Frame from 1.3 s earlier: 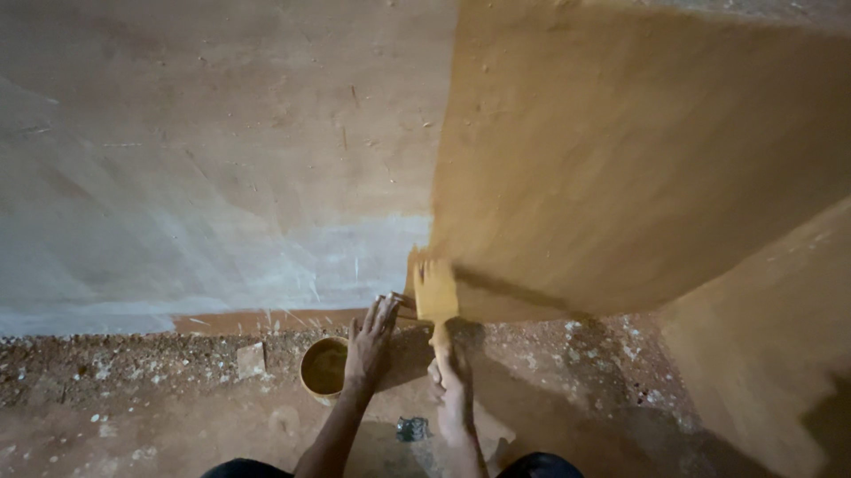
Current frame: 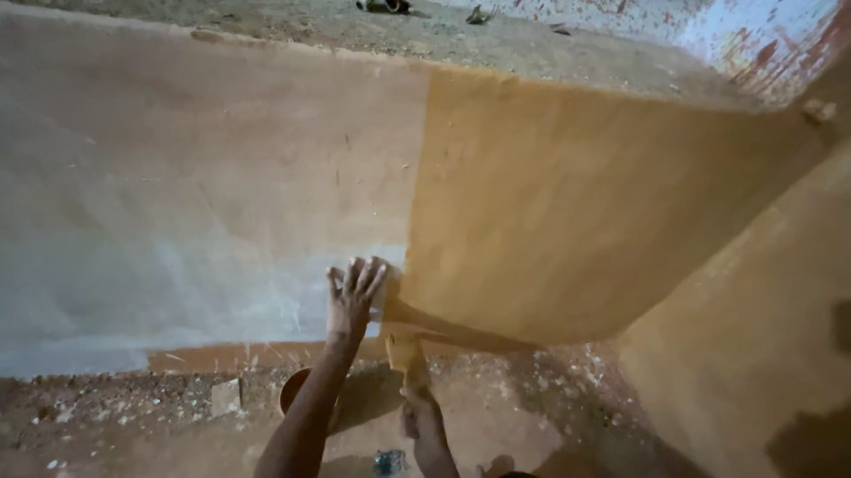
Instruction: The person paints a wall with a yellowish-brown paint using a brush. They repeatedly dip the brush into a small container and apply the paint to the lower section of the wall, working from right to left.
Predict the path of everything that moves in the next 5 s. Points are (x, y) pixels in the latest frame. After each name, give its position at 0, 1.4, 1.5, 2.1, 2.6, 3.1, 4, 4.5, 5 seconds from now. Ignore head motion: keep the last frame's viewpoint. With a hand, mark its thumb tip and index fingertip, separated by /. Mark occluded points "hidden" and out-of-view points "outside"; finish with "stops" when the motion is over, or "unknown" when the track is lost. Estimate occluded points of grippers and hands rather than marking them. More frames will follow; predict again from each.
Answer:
paint-covered flat paintbrush: (411, 370) (412, 349) (408, 356) (436, 261) (422, 308) (409, 351) (407, 377) (420, 299) (429, 281)
right hand: (412, 375)/(405, 387) (410, 367)/(407, 374) (406, 376)/(407, 381) (441, 304)/(434, 308) (429, 336)/(421, 352) (406, 378)/(404, 379) (409, 384)/(407, 395) (426, 329)/(412, 338) (436, 324)/(423, 325)

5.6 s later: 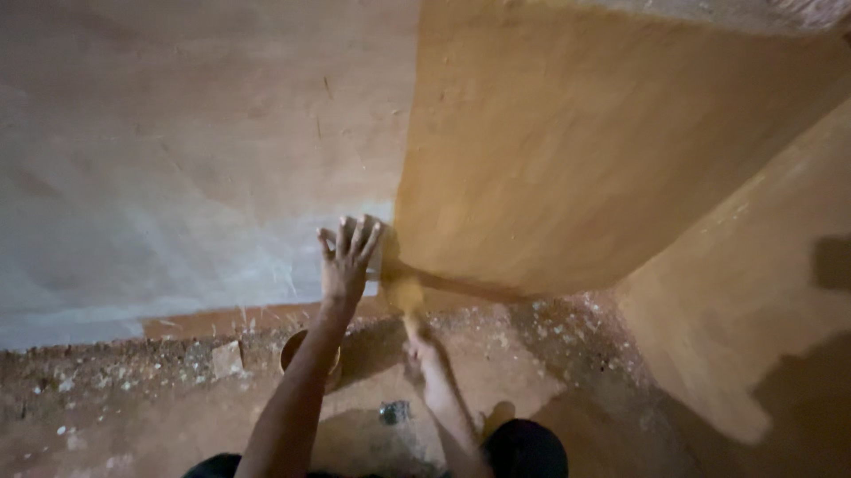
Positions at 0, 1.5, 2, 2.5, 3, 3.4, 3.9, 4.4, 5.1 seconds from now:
paint-covered flat paintbrush: (408, 308) (414, 315) (419, 292) (449, 228) (405, 337) (434, 204) (408, 298) (432, 242) (438, 246)
right hand: (413, 326)/(406, 329) (417, 333)/(414, 334) (423, 326)/(415, 329) (460, 291)/(450, 278) (403, 342)/(403, 350) (441, 258)/(428, 237) (417, 322)/(410, 328) (436, 289)/(429, 295) (446, 290)/(432, 283)

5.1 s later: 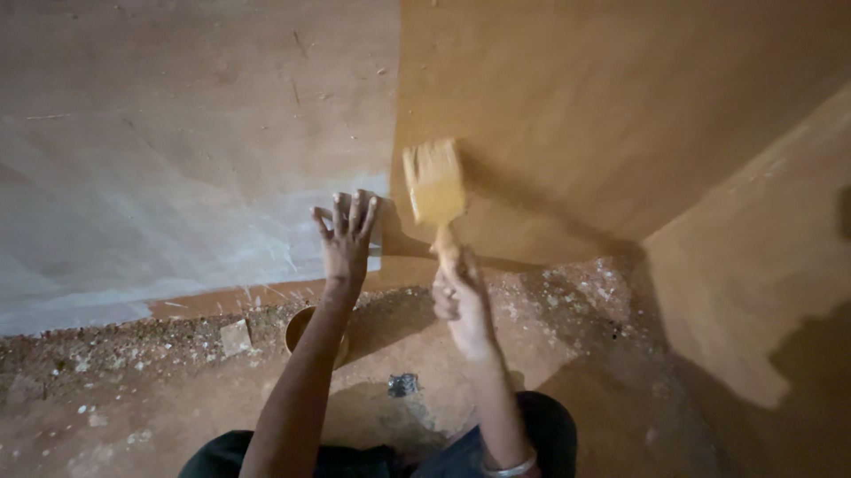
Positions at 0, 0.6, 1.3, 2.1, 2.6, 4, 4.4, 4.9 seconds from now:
paint-covered flat paintbrush: (440, 216) (453, 213) (391, 323) (416, 308) (381, 332) (418, 307) (468, 292) (394, 319)
left hand: (350, 245)/(375, 198) (353, 245)/(373, 199) (355, 298)/(363, 272) (357, 298)/(356, 277) (356, 298)/(355, 274) (358, 301)/(359, 273) (353, 303)/(357, 277) (350, 301)/(354, 270)
right hand: (450, 263)/(435, 256) (467, 272)/(450, 258) (400, 343)/(406, 331) (417, 331)/(429, 321) (398, 346)/(398, 335) (424, 333)/(433, 321) (465, 320)/(476, 306) (397, 343)/(398, 326)

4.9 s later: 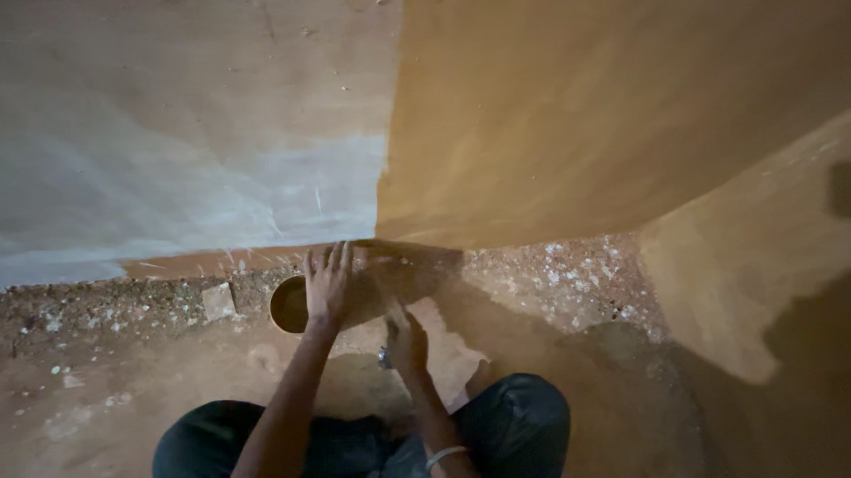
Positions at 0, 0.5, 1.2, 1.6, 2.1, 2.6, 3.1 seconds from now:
paint-covered flat paintbrush: (387, 295) (474, 287) (464, 284) (395, 291) (372, 306) (437, 281) (478, 295)
left hand: (341, 273)/(346, 240) (342, 272)/(344, 241) (337, 277)/(345, 241) (338, 277)/(345, 241) (349, 290)/(354, 244) (339, 282)/(352, 244) (343, 280)/(358, 243)
right hand: (390, 319)/(391, 302) (454, 304)/(463, 299) (435, 305)/(438, 306) (396, 316)/(398, 302) (384, 323)/(384, 310) (425, 305)/(428, 302) (459, 299)/(466, 295)

